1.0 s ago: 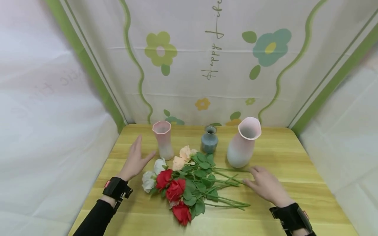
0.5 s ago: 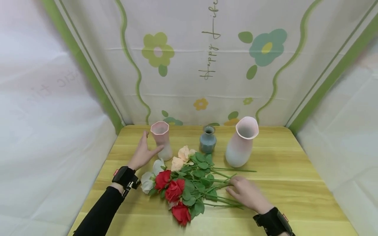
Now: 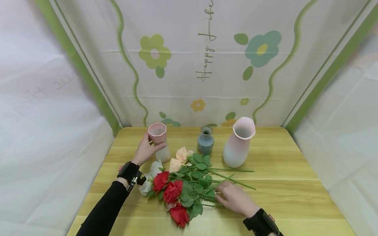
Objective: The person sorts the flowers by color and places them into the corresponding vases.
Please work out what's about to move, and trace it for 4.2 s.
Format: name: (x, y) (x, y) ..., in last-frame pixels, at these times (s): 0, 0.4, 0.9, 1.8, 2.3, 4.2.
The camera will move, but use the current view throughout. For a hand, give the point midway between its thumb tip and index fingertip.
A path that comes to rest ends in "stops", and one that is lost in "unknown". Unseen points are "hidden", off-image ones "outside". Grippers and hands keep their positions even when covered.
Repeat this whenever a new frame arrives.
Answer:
red rose with leafy stem: (164, 182) (164, 182) (164, 182) (175, 174) (185, 157) (250, 102)
right hand: (215, 197) (214, 199) (212, 202) (226, 186) (232, 175) (223, 148)

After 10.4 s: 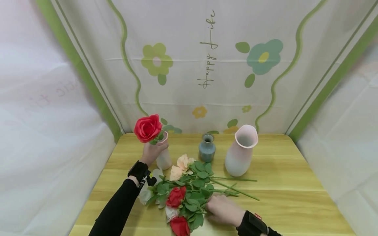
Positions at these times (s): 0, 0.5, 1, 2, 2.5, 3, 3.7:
red rose with leafy stem: (179, 197) (180, 196) (181, 196) (207, 163) (213, 158) (228, 148) (240, 137)
right hand: (211, 218) (212, 214) (216, 209) (229, 186) (228, 182) (229, 177) (225, 165)

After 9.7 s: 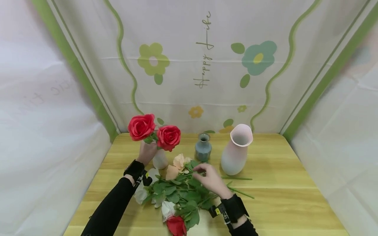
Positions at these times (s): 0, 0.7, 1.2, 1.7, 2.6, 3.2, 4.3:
red rose with leafy stem: (179, 224) (179, 224) (179, 224) (179, 223) (178, 218) (178, 212) (181, 191)
right hand: (192, 174) (199, 201) (206, 204) (205, 203) (205, 201) (206, 199) (209, 187)

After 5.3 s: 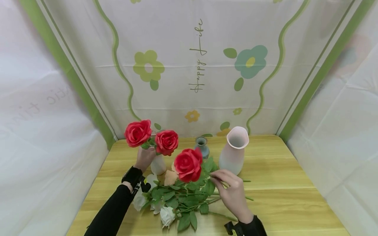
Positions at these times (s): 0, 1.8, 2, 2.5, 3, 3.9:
red rose with leafy stem: (194, 168) (239, 140) (236, 136) (228, 122) (218, 113) (185, 113)
right hand: (212, 181) (222, 161) (217, 156) (207, 138) (193, 125) (171, 127)

